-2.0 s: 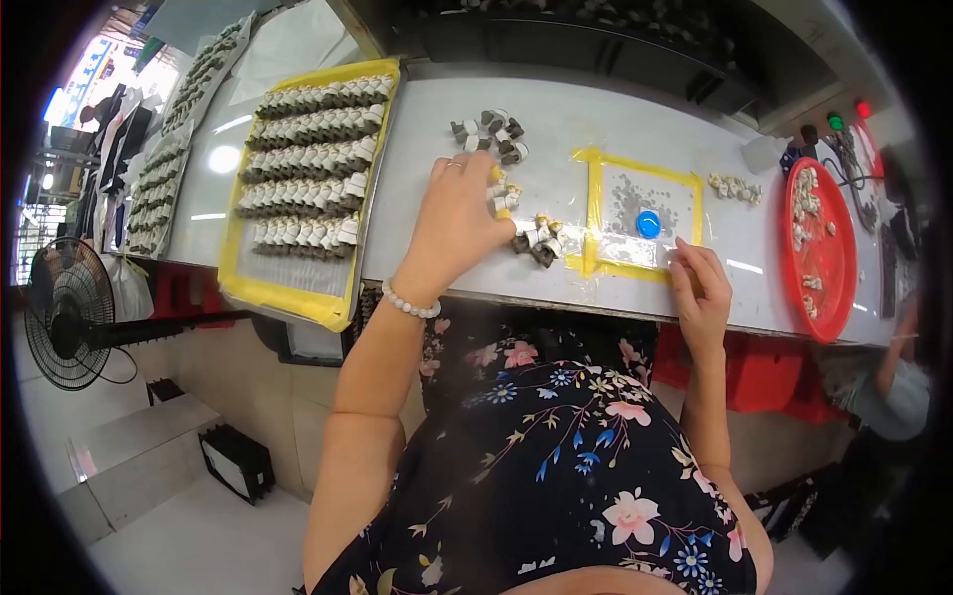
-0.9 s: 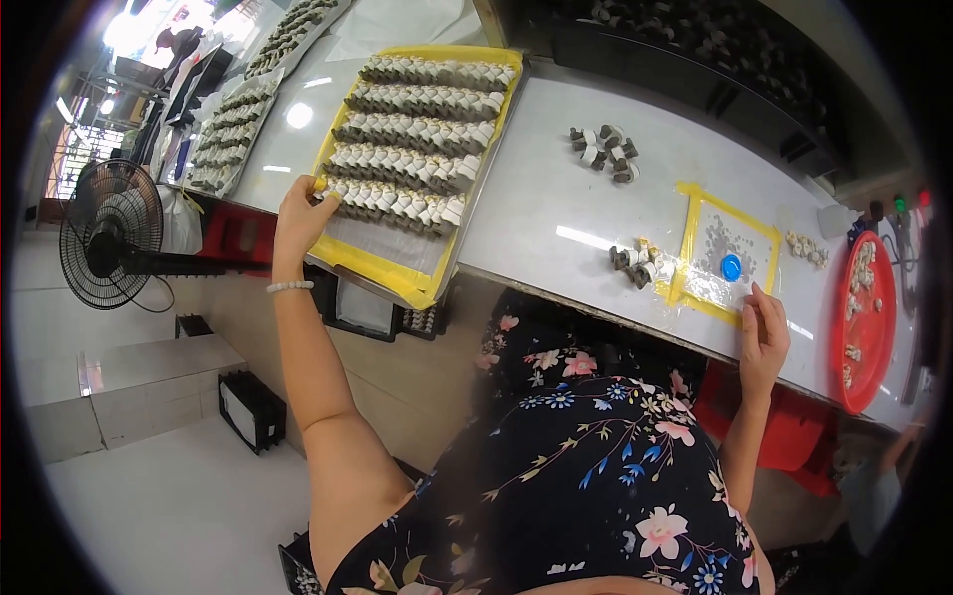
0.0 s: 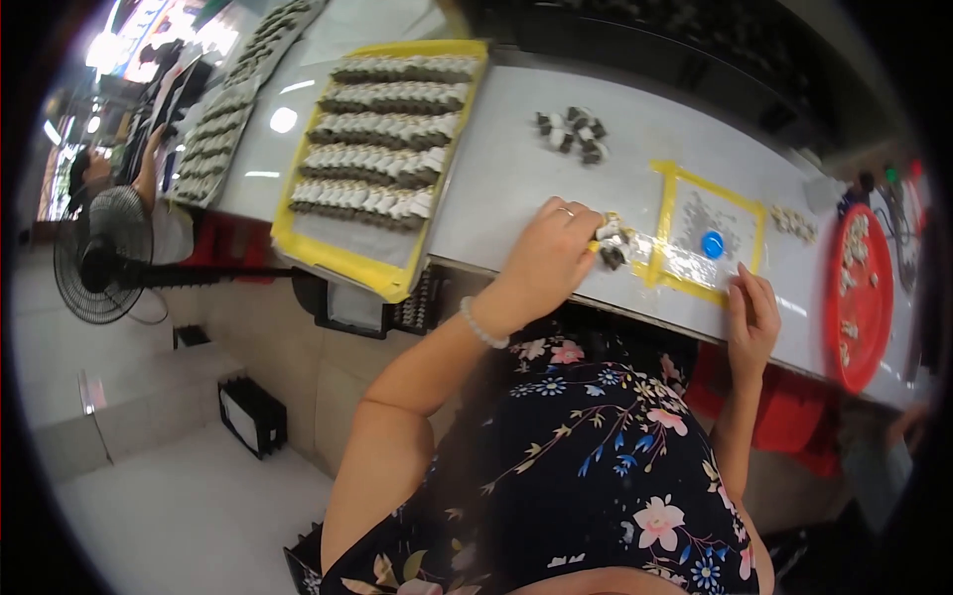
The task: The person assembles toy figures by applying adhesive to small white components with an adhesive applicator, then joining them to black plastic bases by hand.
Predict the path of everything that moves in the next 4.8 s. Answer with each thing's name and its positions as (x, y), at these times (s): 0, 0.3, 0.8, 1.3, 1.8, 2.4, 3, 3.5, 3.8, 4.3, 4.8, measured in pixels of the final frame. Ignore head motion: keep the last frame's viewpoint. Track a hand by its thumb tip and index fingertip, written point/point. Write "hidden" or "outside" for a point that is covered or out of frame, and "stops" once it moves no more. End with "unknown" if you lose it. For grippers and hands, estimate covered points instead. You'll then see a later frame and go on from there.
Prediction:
white and black toy figure: (603, 234) (469, 194) (274, 196) (284, 201) (294, 195) (294, 195) (294, 195) (294, 195) hidden hidden hidden
white and black toy figure: (619, 251) (619, 251) (619, 251) (619, 251) (619, 251) (311, 154) (289, 166) (296, 164) hidden hidden hidden
left hand: (585, 249)/(596, 226) (457, 225)/(448, 200) (273, 209)/(265, 197) (275, 209)/(273, 197) (394, 207)/(377, 179) (317, 178)/(307, 164) (284, 169)/(282, 159) (286, 162)/(275, 145) (555, 169)/(540, 117) (584, 210)/(597, 169) (568, 232)/(567, 198)

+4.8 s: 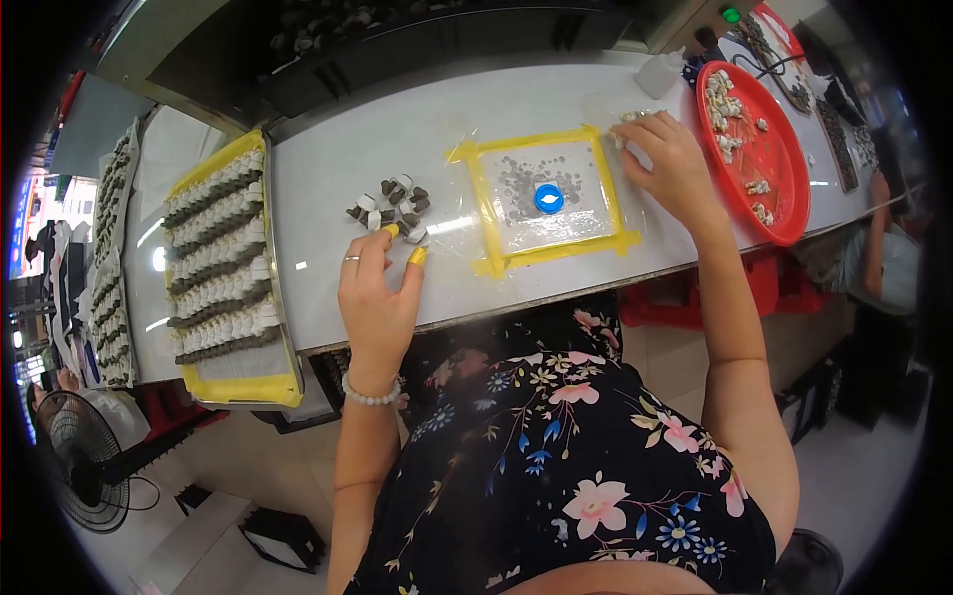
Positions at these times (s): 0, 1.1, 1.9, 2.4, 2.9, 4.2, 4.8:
black and white toy base: (412, 231) (437, 250) (490, 250) (509, 241) (515, 241) hidden (321, 265)
black and white toy base: (363, 211) (363, 211) (363, 211) (363, 211) (363, 211) (363, 211) (411, 237)
white and gold toy top: hidden (611, 185) (553, 199) (556, 194) (537, 231) hidden (329, 243)
white and gold toy top: hidden hidden hidden hidden hidden (626, 170) (569, 197)
left hand: (408, 265)/(391, 235) (442, 263)/(437, 239) (468, 244)/(486, 235) (495, 249)/(501, 227) (503, 251)/(505, 229) (351, 249)/(339, 215) (385, 228)/(399, 211)
right hand: (634, 154)/(622, 133) (618, 199)/(609, 174) (566, 204)/(553, 188) (568, 203)/(551, 180) (550, 236)/(530, 211) (646, 168)/(634, 148) (582, 203)/(572, 188)

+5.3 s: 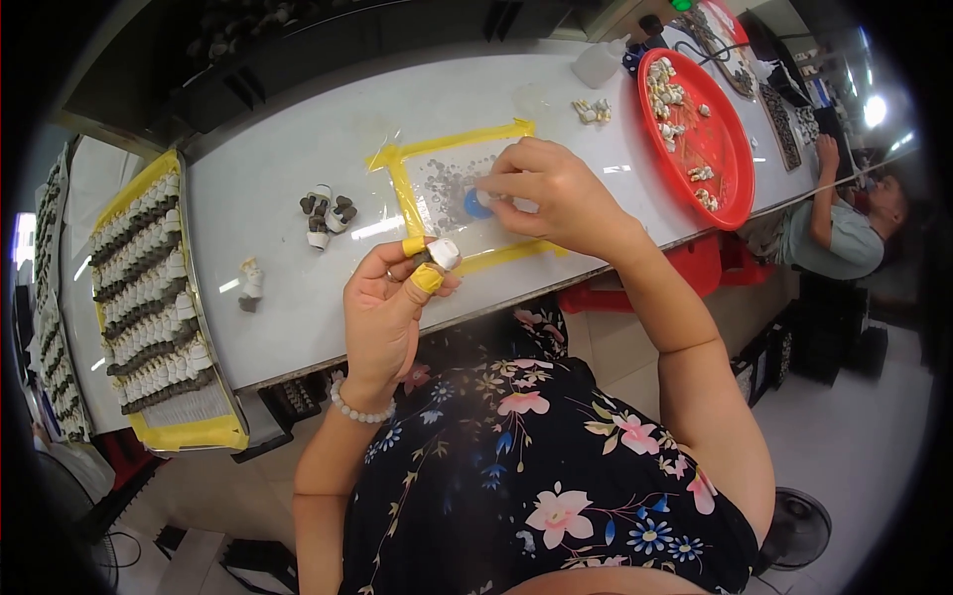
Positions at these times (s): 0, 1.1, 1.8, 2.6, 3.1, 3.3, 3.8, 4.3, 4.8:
black and white toy base: (438, 256) (452, 267) (274, 300) (262, 297) stops
black and white toy base: (317, 234) (317, 234) (317, 234) (336, 238) (368, 262) (395, 281) (421, 283) (444, 248) (454, 254)
white and gold toy top: (485, 195) (469, 258) (282, 277) (269, 271) stops
white and gold toy top: hidden hidden (575, 132) (538, 182) (505, 198) (489, 199) (492, 193) (498, 187) (490, 199)
left hand: (428, 270)/(423, 238) (442, 281)/(439, 262) (285, 319)/(270, 305) (335, 264)/(327, 230) (359, 284)/(356, 257) (396, 301)/(384, 273) (424, 295)/(414, 266) (439, 263)/(433, 228) (447, 272)/(441, 239)
right hand: (506, 201)/(488, 186) (494, 257)/(469, 234) (582, 141)/(575, 122) (548, 191)/(536, 168) (518, 200)/(506, 183) (506, 205)/(493, 192) (509, 201)/(490, 185) (511, 194)/(489, 176) (513, 202)/(491, 181)

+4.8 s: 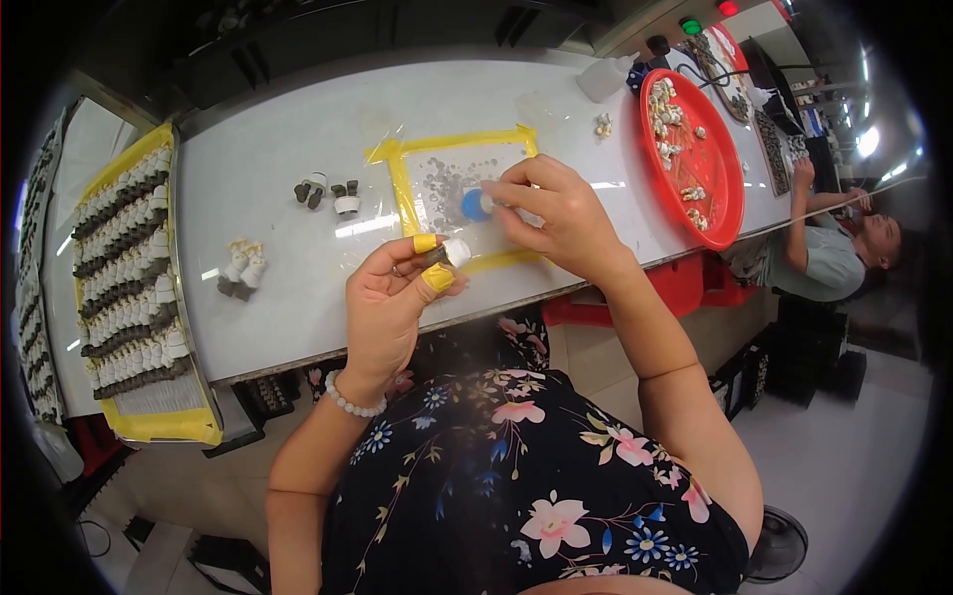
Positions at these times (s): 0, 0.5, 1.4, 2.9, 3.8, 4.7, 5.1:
black and white toy base: (450, 254) (448, 255) (454, 252) (269, 294) hidden (259, 285) (259, 285)
black and white toy base: (345, 198) (345, 198) (345, 198) (345, 198) (345, 198) (355, 256) (399, 256)
white and gold toy top: (488, 202) (478, 241) (473, 244) (278, 269) hidden (267, 257) (267, 257)
white and gold toy top: (603, 126) (603, 126) (603, 126) (603, 126) (603, 126) (549, 170) (535, 191)
left hand: (439, 273)/(435, 239) (438, 272)/(434, 241) (446, 271)/(441, 249) (287, 288)/(238, 270) (305, 258)/(284, 221) (359, 274)/(352, 241) (387, 263)/(390, 221)
right hand: (510, 208)/(491, 184) (498, 249)/(471, 225) (489, 258)/(467, 230) (771, 548)/(752, 559) (725, 417)/(703, 437) (560, 179)/(561, 158) (543, 203)/(543, 183)

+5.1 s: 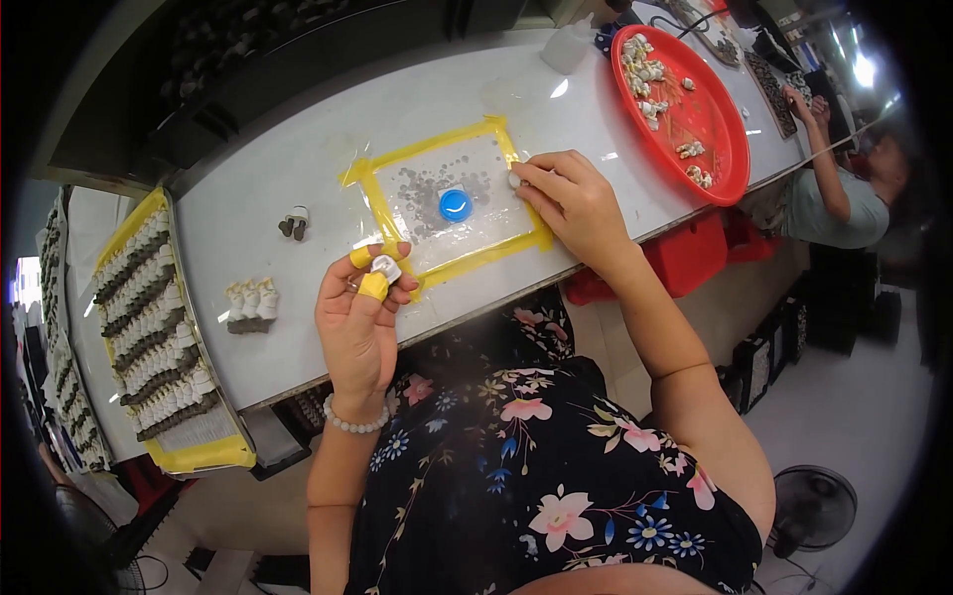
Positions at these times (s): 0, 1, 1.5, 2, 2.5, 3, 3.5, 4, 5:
black and white toy base: (384, 271) (418, 263) (428, 254) (440, 258) (332, 321) (288, 318) (285, 318) stops
black and white toy base: (295, 223) (295, 223) (295, 223) (295, 223) (295, 223) (295, 223) (295, 223) (369, 266) (427, 258)
white and gold toy top: (515, 178) (459, 200) (461, 218) (452, 247) (341, 298) (293, 296) (285, 294) stops
white and gold toy top: hidden hidden hidden hidden (643, 109) (628, 136) (549, 183) (475, 203) (460, 221)
left hand: (377, 279)/(373, 238) (415, 283)/(404, 247) (425, 273)/(417, 241) (433, 275)/(427, 254) (339, 335)/(322, 320) (303, 336)/(278, 328) (305, 273)/(276, 244) (368, 268)/(364, 246) (420, 276)/(414, 246)
right hand: (526, 189)/(521, 169) (479, 208)/(463, 192) (477, 230)/(458, 203) (471, 258)/(451, 234) (646, 125)/(647, 113) (636, 130)/(635, 118) (552, 196)/(549, 175) (488, 212)/(475, 196) (474, 231)/(454, 206)

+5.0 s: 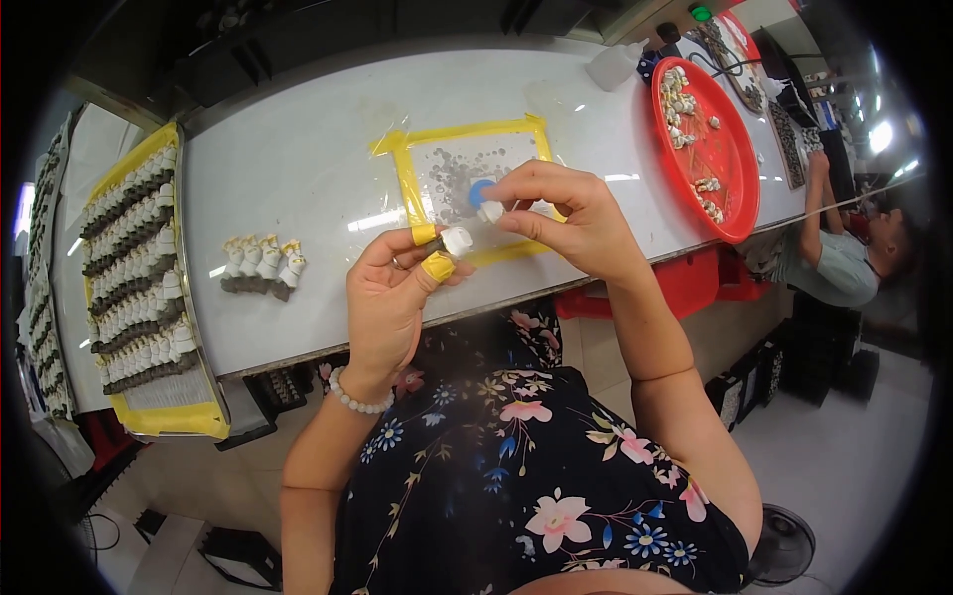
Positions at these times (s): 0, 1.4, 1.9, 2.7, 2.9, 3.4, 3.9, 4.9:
black and white toy base: (231, 278) (231, 278) (231, 278) (222, 262) hidden hidden hidden (176, 404)
black and white toy base: (264, 280) (264, 280) (264, 280) (255, 278) (253, 280) (231, 319) (210, 362) (189, 402)
black and white toy base: (283, 286) (283, 286) (283, 286) (270, 283) (269, 285) (279, 280) (225, 366) (200, 399)
black and white toy base: (451, 242) (320, 286) (306, 280) (291, 292) (287, 289) (297, 282) (245, 366) (211, 395)
white and gold toy top: (235, 251) (235, 251) (235, 251) (228, 242) (228, 244) (236, 240) (177, 321) (168, 382)
white and gold toy top: (253, 250) (253, 250) (253, 250) (246, 244) (245, 244) (252, 244) (192, 324) (176, 382)
white and gold toy top: (271, 250) (271, 250) (271, 250) (264, 250) (262, 251) (268, 250) (209, 326) (186, 380)
white and gold toy top: (293, 259) (293, 259) (293, 259) (280, 256) (278, 256) (284, 254) (224, 330) (195, 379)
white and gold toy top: (491, 211) (326, 259) (312, 253) (303, 264) (299, 261) (307, 255) (252, 325) (211, 368)
left hand: (441, 259)/(437, 229) (326, 300)/(298, 285) (322, 292)/(293, 279) (310, 287)/(244, 258) (302, 288)/(246, 254) (312, 281)/(259, 253) (264, 353)/(202, 340) (214, 393)/(174, 389)
right hand: (504, 224)/(488, 195) (526, 248)/(520, 219) (528, 244)/(520, 220) (530, 244)/(521, 219) (527, 243)/(517, 221) (534, 240)/(524, 218) stops

